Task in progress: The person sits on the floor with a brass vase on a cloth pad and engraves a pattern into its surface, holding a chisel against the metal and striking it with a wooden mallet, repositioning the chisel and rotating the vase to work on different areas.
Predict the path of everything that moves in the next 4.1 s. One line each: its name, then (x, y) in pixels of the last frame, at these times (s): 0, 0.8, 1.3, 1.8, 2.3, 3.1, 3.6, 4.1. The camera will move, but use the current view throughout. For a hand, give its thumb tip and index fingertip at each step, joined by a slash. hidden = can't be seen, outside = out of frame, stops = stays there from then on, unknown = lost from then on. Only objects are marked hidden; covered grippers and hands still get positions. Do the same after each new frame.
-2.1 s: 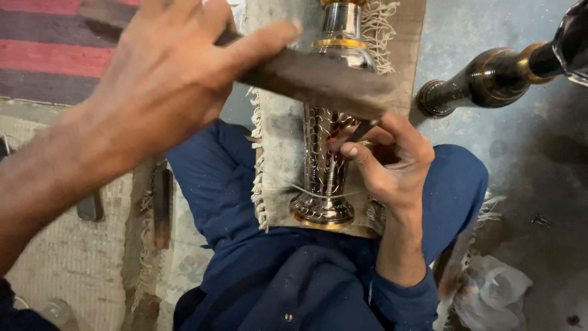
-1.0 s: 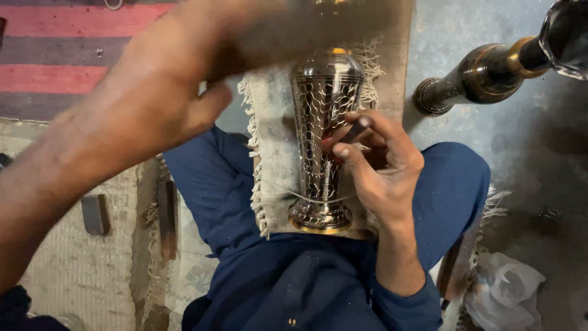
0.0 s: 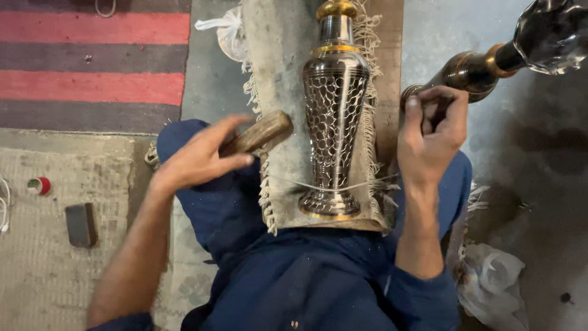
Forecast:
wooden stick mallet: (246, 141) (242, 146) (253, 140) (268, 98) (257, 92) (258, 78) (249, 84) (255, 80)
small metal chisel: (424, 109) (425, 122) (368, 99) (368, 103) (366, 111) (366, 110) (363, 115) (368, 108)
engraved metal vase with honeycomb pattern: (334, 101) (333, 106) (312, 103) stops
left hand: (245, 155)/(246, 121) (374, 216)/(382, 211) (257, 156)/(247, 128) (259, 148)/(255, 101) (239, 111)/(254, 46) (238, 91)/(259, 51) (236, 86)/(257, 44) (236, 97)/(262, 44)
right hand: (398, 98)/(409, 99) (420, 125)/(419, 112) (358, 115)/(363, 82) (360, 118)/(366, 83) (360, 121)/(368, 90) (361, 123)/(364, 92) (360, 124)/(364, 92) (364, 118)/(371, 83)

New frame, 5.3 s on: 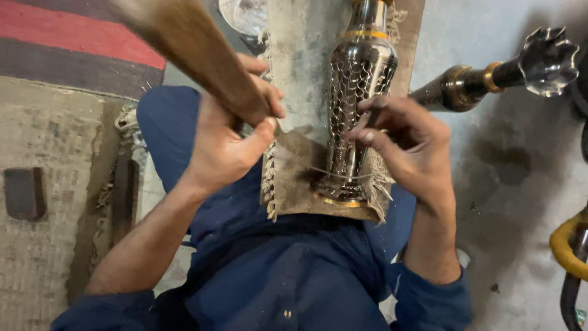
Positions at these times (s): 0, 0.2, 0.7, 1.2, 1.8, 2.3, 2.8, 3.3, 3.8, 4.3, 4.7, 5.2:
wooden stick mallet: (211, 60) (245, 67) (270, 109) (260, 80) (270, 90) (265, 83) (260, 65) (256, 87) (202, 56) (311, 53) (269, 52) (329, 40)
small metal chisel: (370, 121) (360, 120) (357, 124) (355, 111) (357, 114) (357, 113) (357, 116) (354, 115) (397, 123) (373, 132) (366, 129) (365, 128)
left hand: (271, 122)/(259, 72) (263, 123)/(256, 77) (241, 128)/(261, 72) (235, 125)/(241, 64) (241, 119)/(260, 58) (242, 111)/(258, 54) (232, 101)/(263, 52) (230, 99)/(264, 49) (254, 116)/(244, 61) (257, 88)/(302, 24) (259, 50)/(305, 23) (259, 65)/(313, 17)
right hand: (364, 131)/(367, 105) (357, 134)/(357, 101) (354, 133)/(357, 102) (350, 123)/(360, 92) (351, 127)/(358, 97) (354, 126)/(359, 95) (352, 129)/(359, 95) (350, 131)/(355, 100) (380, 129)/(401, 110) (358, 138)/(376, 121) (353, 136)/(370, 118) (350, 136)/(371, 115)

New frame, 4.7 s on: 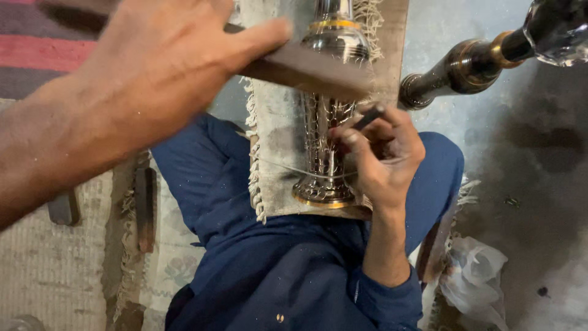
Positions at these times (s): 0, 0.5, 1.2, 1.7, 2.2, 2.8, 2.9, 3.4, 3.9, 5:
wooden stick mallet: (239, 55) (296, 35) (263, 58) (267, 44) (253, 39) (251, 59) (254, 52) (246, 54) (267, 59) (261, 41)
small metal chisel: (363, 121) (362, 121) (362, 121) (360, 117) (379, 113) (361, 108) (360, 108) (362, 105) stops
left hand: (230, 54)/(270, 21) (230, 70)/(272, 14) (246, 52)/(295, 15) (231, 47)/(290, 15) (233, 78)/(245, 12) (245, 110)/(240, 53) (232, 97)/(238, 37) (218, 92)/(232, 31) (224, 82)/(254, 35) (224, 77)/(249, 25)
right hand: (351, 131)/(366, 109) (347, 130)/(366, 106) (352, 129)/(367, 104) (347, 129)/(363, 103) (362, 122)/(375, 101) (351, 120)/(361, 90) (351, 121)/(360, 92) (354, 116)/(366, 85) (354, 116)/(363, 93) (352, 117)/(360, 84)

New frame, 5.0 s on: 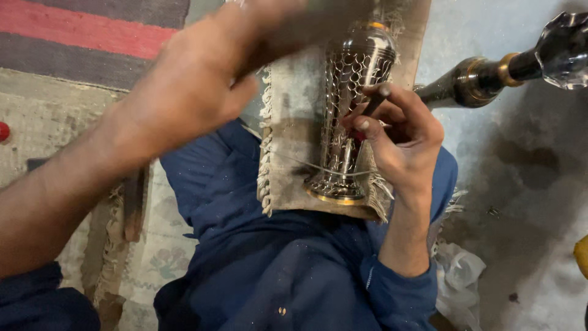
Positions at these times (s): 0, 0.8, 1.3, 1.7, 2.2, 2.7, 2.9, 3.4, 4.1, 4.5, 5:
wooden stick mallet: (289, 32) (252, 53) (207, 59) (251, 82) (259, 91) (247, 75) (223, 72) (259, 82) (253, 67) (247, 74) (225, 60)
small metal chisel: (372, 106) (382, 108) (376, 94) (356, 91) (348, 92) (350, 83) (349, 86) (351, 89) (352, 86) (348, 87) (361, 78)
left hand: (245, 65)/(283, 14) (229, 67)/(272, 16) (267, 115)/(253, 73) (244, 135)/(234, 89) (231, 122)/(248, 62) (234, 119)/(223, 61) (236, 113)/(223, 51) (231, 106)/(245, 50) (231, 99)/(238, 45) (225, 98)/(234, 44) (255, 103)/(240, 48)
right hand: (361, 119)/(373, 87) (375, 114)/(388, 92) (366, 109)/(369, 83) (357, 105)/(353, 74) (351, 103)/(343, 72) (350, 101)/(352, 68) (347, 100)/(349, 65) (350, 99)/(350, 65) (352, 101)/(348, 68) (350, 103)/(347, 70) (356, 95)/(359, 57)

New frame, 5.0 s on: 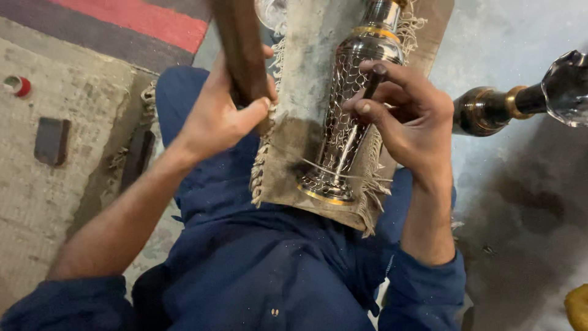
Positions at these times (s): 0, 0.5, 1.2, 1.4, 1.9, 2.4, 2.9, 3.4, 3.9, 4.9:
wooden stick mallet: (242, 51) (283, 40) (287, 43) (287, 40) (282, 27) (282, 37) (281, 20) (259, 33) (268, 102) (255, 109)
small metal chisel: (370, 89) (372, 97) (377, 92) (377, 91) (378, 92) (379, 91) (379, 92) (442, 89) (464, 118) (458, 213)
engraved metal vase with honeycomb pattern: (360, 74) (360, 74) (360, 74) (360, 74) (360, 74) (360, 74) (360, 74) (360, 74) (360, 74) (365, 87)
left hand: (264, 96)/(258, 41) (244, 65)/(276, 15) (252, 67)/(277, 16) (250, 67)/(275, 14) (254, 58)/(282, 7) (255, 52)/(282, 3) (256, 52)/outside (235, 83)/(247, 25) (255, 115)/(263, 82) (349, 220)/(353, 215)
right hand: (363, 105)/(371, 68) (361, 112)/(373, 82) (367, 103)/(382, 80) (364, 101)/(381, 79) (365, 104)/(378, 75) (367, 103)/(382, 78) (367, 104)/(376, 76) (420, 101)/(433, 85) (445, 105)/(455, 108) (447, 214)/(450, 203)

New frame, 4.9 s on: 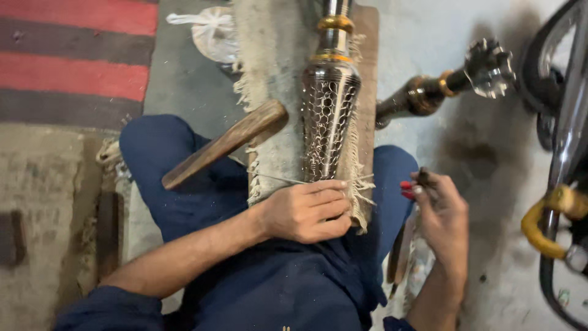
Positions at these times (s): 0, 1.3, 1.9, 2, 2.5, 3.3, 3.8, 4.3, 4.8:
wooden stick mallet: (226, 143) (216, 142) (216, 147) (225, 148) (216, 131) (217, 126) (225, 131) (199, 119) (220, 130)
small metal chisel: (425, 184) (318, 124) (309, 119) (307, 118) (305, 124) (305, 113) stops
engraved metal vase with honeycomb pattern: (329, 103) (323, 91) stops
left hand: (343, 221)/(346, 215) (264, 174)/(259, 151) (235, 193)/(215, 161) (234, 190)/(214, 155) (215, 176)/(212, 134) (226, 172)/(196, 131) (219, 163)/(208, 120) (218, 157)/(199, 116) (212, 157)/(196, 115)
right hand: (417, 187)/(416, 177) (329, 133)/(311, 107) (316, 132)/(302, 108) (315, 132)/(299, 106) (313, 137)/(298, 116) (311, 129)/(301, 98) (314, 128)/(304, 99) (316, 125)/(305, 97) (315, 128)/(302, 101)

